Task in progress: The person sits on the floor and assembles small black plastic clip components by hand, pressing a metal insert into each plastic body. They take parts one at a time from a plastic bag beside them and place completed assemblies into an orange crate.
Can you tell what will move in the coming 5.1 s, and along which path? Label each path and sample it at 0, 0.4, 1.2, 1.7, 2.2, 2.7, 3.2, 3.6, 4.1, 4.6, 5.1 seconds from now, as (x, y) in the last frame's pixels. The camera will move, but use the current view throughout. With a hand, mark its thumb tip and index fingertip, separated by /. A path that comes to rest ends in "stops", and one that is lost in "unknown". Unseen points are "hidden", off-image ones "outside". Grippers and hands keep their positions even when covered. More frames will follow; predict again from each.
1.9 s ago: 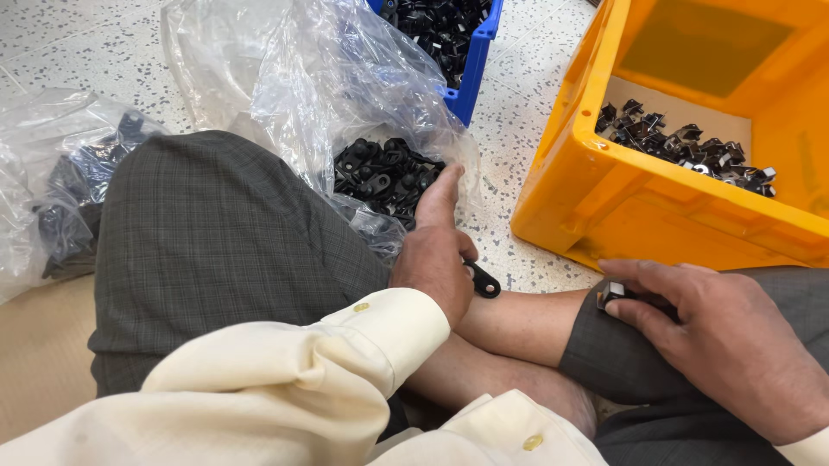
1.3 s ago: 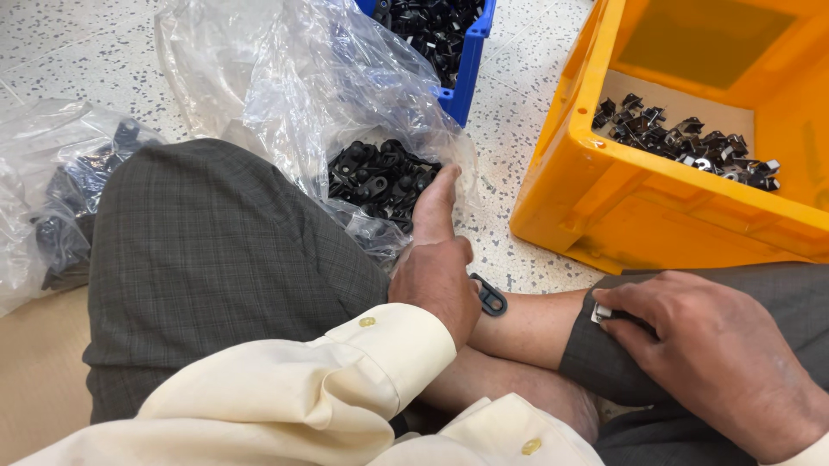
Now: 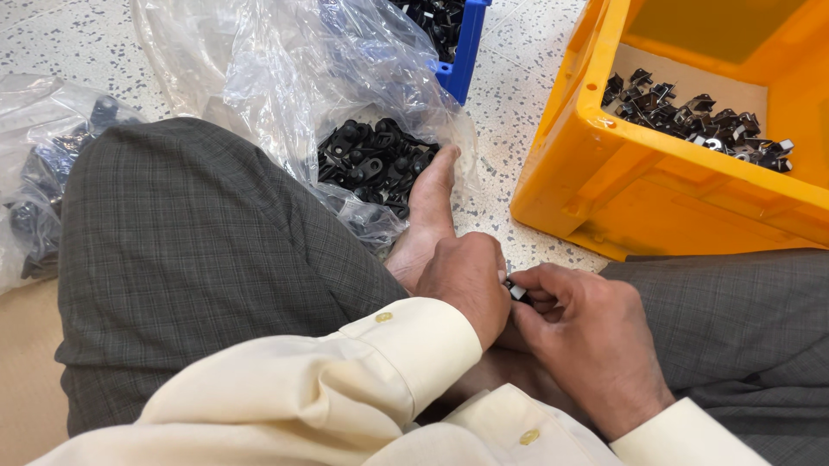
black plastic clip body: (508, 286) (521, 267) (538, 280) (540, 280) (545, 280) (546, 278) (539, 246) (522, 253) (507, 260) (515, 257) (524, 244)
metal clip insert: (519, 294) (537, 268) (549, 265) (547, 265) (548, 263) (551, 260) (550, 245) (539, 251) (515, 255) (521, 252) (532, 242)
left hand: (497, 281)/(495, 275) (509, 273)/(518, 254) (540, 273)/(518, 258) (539, 275)/(511, 268) (535, 271)/(518, 260) (512, 259)/(495, 236) (535, 259)/(523, 232) (529, 272)/(516, 240) (507, 272)/(508, 234) (514, 267)/(517, 225) (526, 260)/(525, 223)
right hand: (515, 302)/(521, 278) (529, 279)/(540, 261) (554, 268)/(544, 257) (555, 268)/(544, 261) (557, 262)/(547, 257) (550, 266)/(551, 247) (556, 247)/(548, 236) (538, 255)/(539, 238) (543, 247)/(537, 265) (547, 244)/(539, 254) (550, 272)/(544, 265)

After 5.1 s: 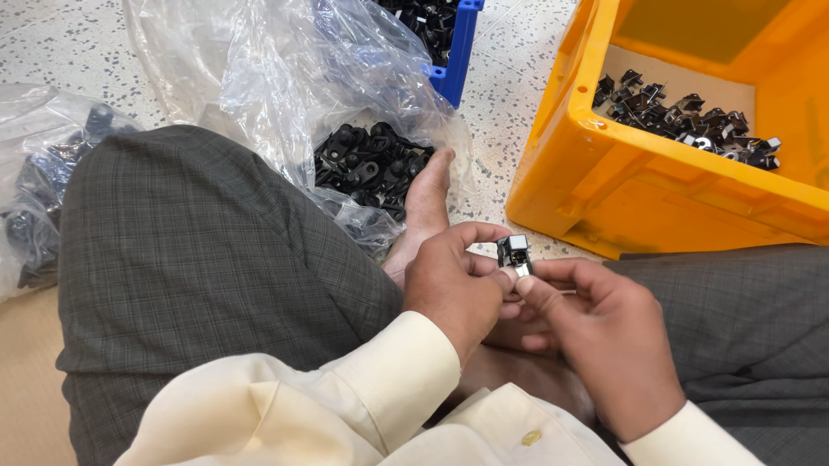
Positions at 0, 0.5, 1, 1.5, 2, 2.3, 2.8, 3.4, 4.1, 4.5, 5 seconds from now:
black plastic clip body: (510, 258) (510, 255) (521, 282) (523, 258) (545, 263) (533, 259) (537, 256) (542, 260) (512, 271) (539, 275) (520, 278)
metal clip insert: (518, 255) (506, 255) (525, 286) (536, 263) (546, 266) (542, 261) (546, 256) (548, 259) (511, 263) (538, 274) (526, 272)
left hand: (512, 274)/(511, 235) (508, 271)/(489, 235) (510, 264)/(512, 261) (526, 258)/(519, 246) (529, 265)/(521, 262) (534, 255)/(522, 249) (535, 261)/(521, 255) (543, 265)/(527, 269) (508, 264)/(505, 279) (529, 273)/(522, 273) (512, 298)/(504, 278)
right hand: (537, 287)/(531, 278) (528, 275)/(538, 264) (554, 287)/(547, 288) (561, 263)/(563, 261) (565, 273)/(562, 271) (558, 268)/(552, 269) (562, 263)/(557, 264) (560, 274)/(544, 282) (534, 299)/(527, 285) (558, 275)/(544, 265) (554, 274)/(545, 272)

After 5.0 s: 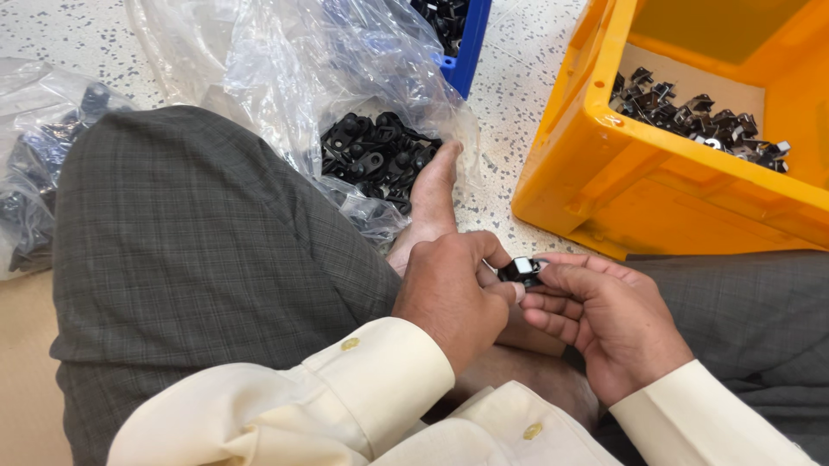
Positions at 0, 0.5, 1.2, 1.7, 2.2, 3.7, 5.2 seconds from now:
black plastic clip body: hidden hidden (413, 183) (453, 156) (496, 296) (536, 296) (528, 275)
metal clip insert: hidden hidden hidden (699, 70) (688, 286) (552, 281) (543, 271)
left hand: (509, 293)/(501, 272) (377, 175)/(369, 152) (407, 154)/(406, 147) (454, 150)/(440, 143) (485, 286)/(479, 267) (516, 273)/(511, 275) (543, 302)/(525, 266)
right hand: (553, 269)/(544, 268) outside (480, 112)/(362, 157) (731, 24)/(709, 16) (691, 312)/(690, 285) (548, 289)/(565, 268) (553, 275)/(554, 270)

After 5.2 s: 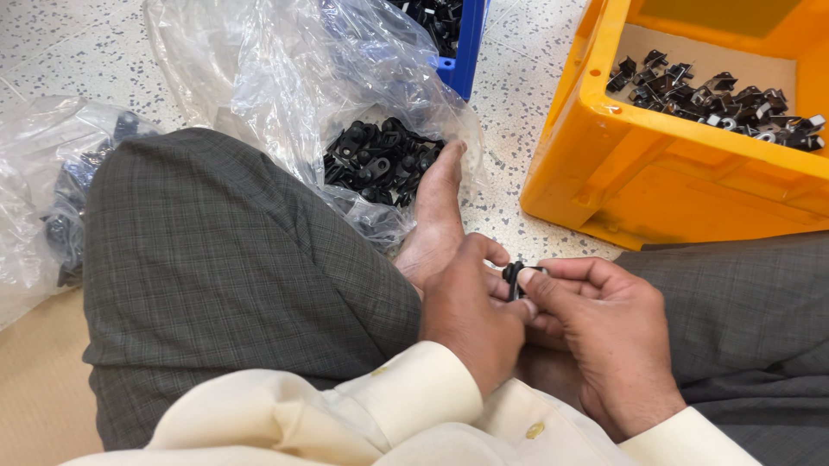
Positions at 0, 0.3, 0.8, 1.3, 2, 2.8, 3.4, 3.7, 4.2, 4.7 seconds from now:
black plastic clip body: (512, 278) (508, 280) (509, 301) (511, 291) (505, 289) (492, 307) (494, 289) (494, 295) (507, 281) (527, 285)
metal clip insert: (530, 273) (521, 280) (512, 295) (520, 286) (512, 287) (498, 300) (490, 284) (492, 289) (524, 292) (530, 289)
left hand: (527, 307)/(506, 268) (511, 305)/(499, 266) (508, 316)/(502, 278) (520, 306)/(504, 271) (504, 308)/(504, 274) (491, 323)/(489, 281) (497, 306)/(480, 270) (508, 302)/(483, 272) (520, 284)/(514, 268) (514, 281)/(516, 279)
right hand: (539, 277)/(543, 271) (549, 276)/(536, 292) (539, 284)/(529, 299) (544, 285)/(531, 298) (537, 280)/(532, 292) (521, 307)/(510, 316) (518, 322)/(510, 309) (528, 310)/(517, 312) (547, 292)/(540, 292) (545, 297)/(539, 302)

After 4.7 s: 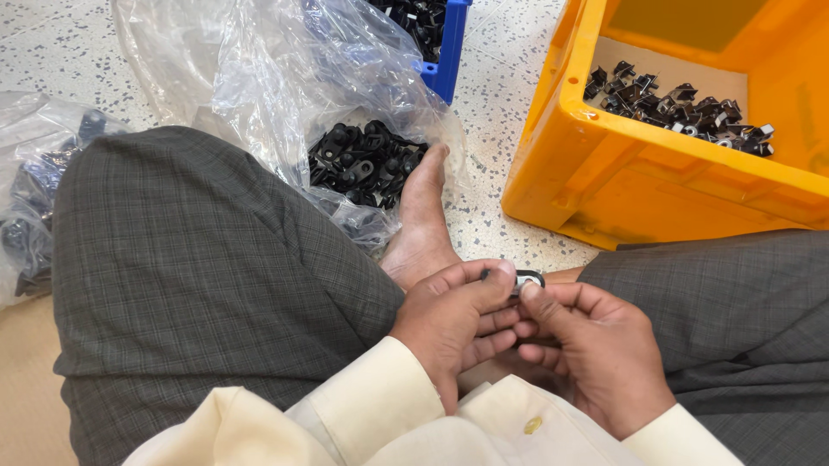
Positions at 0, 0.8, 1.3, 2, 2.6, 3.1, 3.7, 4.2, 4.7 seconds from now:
black plastic clip body: (521, 280) (530, 282) (528, 281) (509, 283) (525, 289) (526, 293) (505, 292) hidden hidden
left hand: (511, 275)/(510, 273) (511, 283)/(512, 284) (509, 278)/(507, 278) (507, 284)/(492, 274) (503, 267)/(515, 293) (510, 292)/(510, 289) (496, 310)/(495, 287) (340, 151)/(344, 149) (348, 149)/(348, 140)
right hand: (539, 291)/(532, 296) (545, 290)/(537, 294) (542, 290)/(536, 294) (519, 304)/(508, 315) (553, 289)/(545, 281) (538, 307)/(538, 290) (548, 293)/(539, 295) outside (489, 98)/(435, 118)

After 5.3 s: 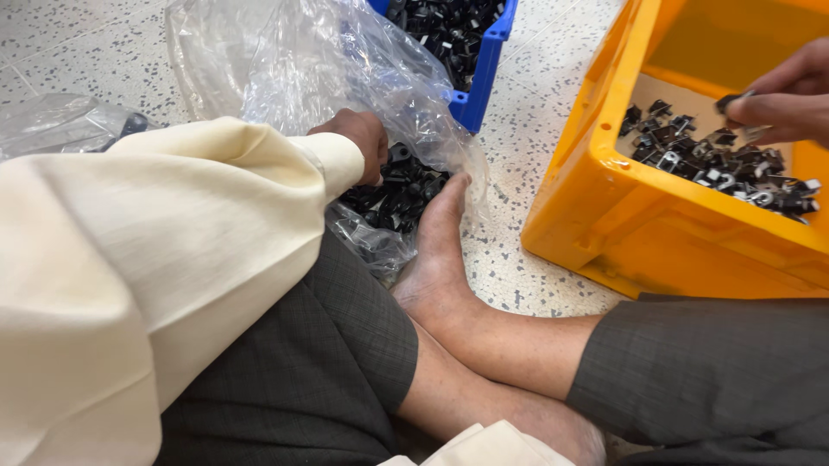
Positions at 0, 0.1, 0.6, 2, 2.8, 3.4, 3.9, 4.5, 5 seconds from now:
black plastic clip body: hidden hidden (483, 370) (485, 351) (526, 376) (528, 356) (530, 339) (523, 354) (533, 380)
metal clip insert: (734, 104) (785, 128) (752, 381) (638, 373) (539, 361) (544, 365) (539, 341) (535, 353) (527, 374)
left hand: (376, 182)/(377, 162) (383, 180)/(384, 162) (459, 364)/(479, 352) (474, 350)/(461, 329) (510, 352)/(500, 349) (517, 365)/(519, 356) (534, 366)/(514, 325) (519, 372)/(504, 329) (523, 354)/(525, 342)
right hand: (637, 103)/(629, 61) (733, 144)/(759, 71) (748, 395)/(744, 351) (639, 401)/(651, 359) (535, 378)/(552, 347) (534, 373)/(545, 347) (557, 358)/(553, 344) (556, 357)/(544, 350) (547, 357)/(549, 365)

